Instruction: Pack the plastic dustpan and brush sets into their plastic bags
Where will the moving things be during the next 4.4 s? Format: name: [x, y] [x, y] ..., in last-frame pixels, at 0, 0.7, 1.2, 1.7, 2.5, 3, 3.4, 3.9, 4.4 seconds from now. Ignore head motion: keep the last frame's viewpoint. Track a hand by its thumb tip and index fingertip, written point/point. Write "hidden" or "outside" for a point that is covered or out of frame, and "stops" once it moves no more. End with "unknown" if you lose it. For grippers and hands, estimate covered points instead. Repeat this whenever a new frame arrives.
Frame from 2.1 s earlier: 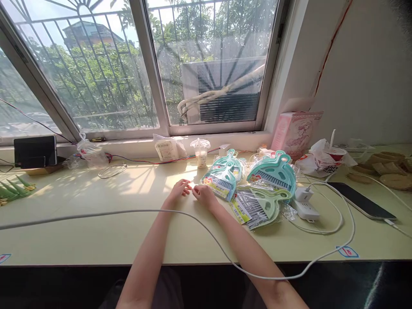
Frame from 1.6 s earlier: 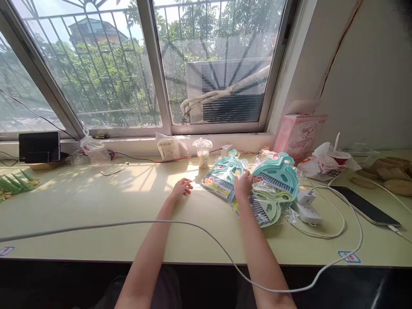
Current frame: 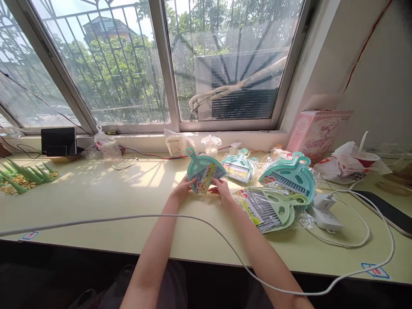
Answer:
small teal dustpan: [205, 171] [204, 177] [206, 175] [197, 166] [172, 167] [159, 199] [163, 198] [172, 198] [168, 184]
small teal brush: [205, 173] [204, 178] [205, 176] [199, 169] [216, 176] [194, 200] [197, 196] [203, 196] [202, 203]
yellow printed label card: [207, 179] [210, 180] [210, 180] [214, 197] [214, 197] [214, 197] hidden hidden hidden
clear plastic bag: [203, 170] [179, 167] [140, 174] stops
left hand: [199, 178]/[198, 174] [167, 168]/[170, 168] [193, 169]/[198, 171] [188, 169]/[186, 160] [158, 163]/[162, 164] [158, 185]/[155, 186] [161, 183]/[159, 184] [163, 176]/[164, 179] [161, 173]/[159, 174]
right hand: [212, 177]/[212, 180] [209, 181]/[211, 182] [210, 180]/[212, 182] [211, 179]/[213, 168] [221, 164]/[215, 165] [193, 191]/[194, 185] [203, 181]/[200, 179] [209, 182]/[205, 180] [208, 186]/[207, 188]

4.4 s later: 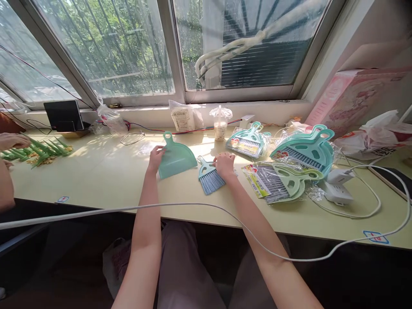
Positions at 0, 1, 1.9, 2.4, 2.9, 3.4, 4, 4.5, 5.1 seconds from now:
small teal dustpan: [175, 159] [201, 161] [199, 164] [186, 148] [186, 147] [196, 148] [199, 149] stops
small teal brush: [209, 177] [201, 160] [199, 164] [188, 150] [188, 149] [196, 149] stops
yellow printed label card: hidden hidden hidden [218, 154] [220, 155] [203, 154] stops
left hand: [168, 148]/[166, 149] [198, 149]/[199, 147] [196, 153]/[197, 149] [183, 150]/[179, 147] [183, 149]/[176, 145] [194, 152]/[186, 146] [200, 159]/[189, 146] stops
right hand: [215, 161]/[214, 163] [209, 150]/[207, 148] [205, 153]/[205, 149] [218, 162]/[216, 158] [215, 158]/[220, 152] [206, 155]/[205, 157] [205, 158]/[213, 156] [205, 155]/[209, 154] [206, 155]/[208, 153]

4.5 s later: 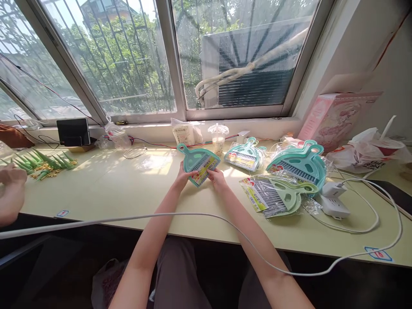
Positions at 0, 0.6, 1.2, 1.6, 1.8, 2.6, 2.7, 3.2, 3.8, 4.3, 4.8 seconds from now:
small teal dustpan: [200, 163] [199, 163] [202, 164] [205, 164] [205, 166] [202, 171] [200, 170] [204, 163] [199, 162] [202, 158] [204, 158]
small teal brush: [200, 163] [199, 163] [202, 164] [205, 164] [205, 166] [202, 171] [200, 170] [204, 163] [199, 163] [203, 159] [205, 159]
clear plastic bag: [153, 162] [153, 162] [153, 162] [159, 168] [159, 178] [179, 158] [181, 153] [185, 154] [193, 157] [201, 156] [203, 157]
right hand: [205, 168]/[208, 167] [205, 168]/[207, 167] [204, 170]/[208, 168] [209, 169]/[212, 167] [210, 169]/[212, 168] [208, 172]/[210, 170] [205, 172]/[207, 170] [206, 167]/[208, 166] [205, 169]/[206, 168] [206, 165]/[209, 165] [215, 161]/[215, 161]

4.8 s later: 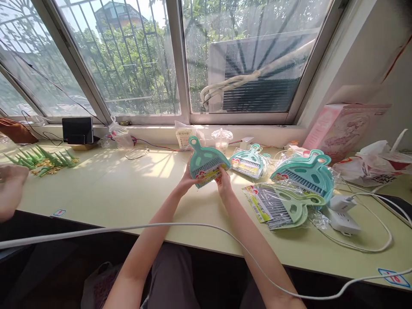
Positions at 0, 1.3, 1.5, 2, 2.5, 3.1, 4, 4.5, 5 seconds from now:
small teal dustpan: [207, 163] [211, 162] [212, 160] [211, 161] [211, 162] [211, 163] [192, 162] [201, 166] [201, 166]
small teal brush: [208, 164] [211, 163] [212, 161] [211, 162] [211, 163] [211, 164] [193, 162] [200, 167] [201, 167]
yellow printed label card: [210, 173] [213, 169] [215, 169] [213, 169] [213, 170] [214, 172] [195, 167] [201, 173] [202, 174]
clear plastic bag: [207, 163] [211, 163] [212, 162] [211, 162] [211, 164] [212, 165] [193, 162] [201, 168] [201, 168]
left hand: [205, 180]/[192, 155] [209, 183]/[207, 167] [208, 179]/[210, 170] [207, 175]/[203, 167] [207, 174]/[202, 167] [208, 175]/[203, 169] [188, 170]/[187, 165] [194, 177]/[194, 176] [195, 179]/[194, 175]
right hand: [218, 167]/[218, 167] [213, 168]/[216, 166] [215, 167]/[218, 165] [213, 168]/[216, 166] [214, 168]/[218, 167] [214, 170]/[217, 168] [216, 175]/[211, 168] [214, 168]/[215, 169] [216, 170]/[220, 160]

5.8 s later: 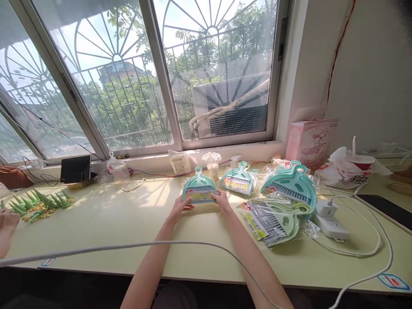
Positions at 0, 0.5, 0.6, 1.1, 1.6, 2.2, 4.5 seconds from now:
small teal dustpan: [199, 189] [197, 189] [198, 188] [194, 190] [147, 196] [148, 203] [154, 192]
small teal brush: [199, 190] [197, 190] [198, 189] [194, 191] [148, 196] [149, 203] [155, 193]
yellow printed label card: [200, 196] [198, 196] [198, 195] [194, 196] [154, 198] [153, 206] [155, 196]
clear plastic bag: [199, 190] [197, 190] [198, 189] [194, 191] [148, 196] [149, 204] [155, 193]
small teal dustpan: [238, 180] [238, 180] [238, 180] [238, 180] [238, 180] [238, 182] [203, 187]
small teal brush: [238, 181] [238, 181] [238, 181] [238, 181] [238, 181] [237, 183] [204, 187]
yellow printed label card: [236, 186] [236, 186] [236, 186] [236, 186] [236, 186] [235, 190] [207, 193]
clear plastic bag: [238, 182] [238, 182] [238, 182] [238, 182] [238, 182] [238, 184] [203, 187]
left hand: [194, 196]/[192, 194] [190, 194]/[188, 194] [190, 194]/[188, 195] [183, 195]/[183, 195] [148, 198]/[126, 203] [159, 200]/[158, 201] [195, 187]/[199, 188]

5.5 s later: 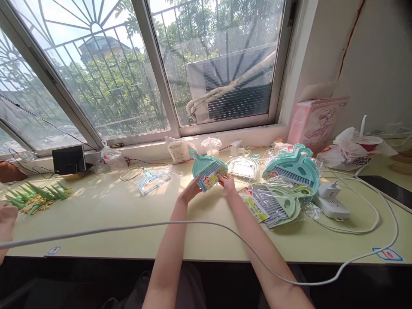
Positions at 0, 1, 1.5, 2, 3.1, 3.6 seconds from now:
small teal dustpan: [209, 170] [216, 167] [175, 160] [193, 188] hidden [211, 182]
small teal brush: [209, 172] [218, 167] [229, 165] [215, 184] [209, 186] [211, 182]
yellow printed label card: [213, 178] [212, 195] [212, 195] hidden hidden hidden
left hand: [197, 173]/[205, 173] [211, 181]/[209, 173] [167, 171]/[173, 169] [185, 184]/[181, 188] unknown
right hand: [217, 174]/[219, 173] [213, 171]/[215, 166] [232, 163]/[229, 160] [216, 172]/[219, 175] [213, 172]/[213, 171] [220, 168]/[222, 165]

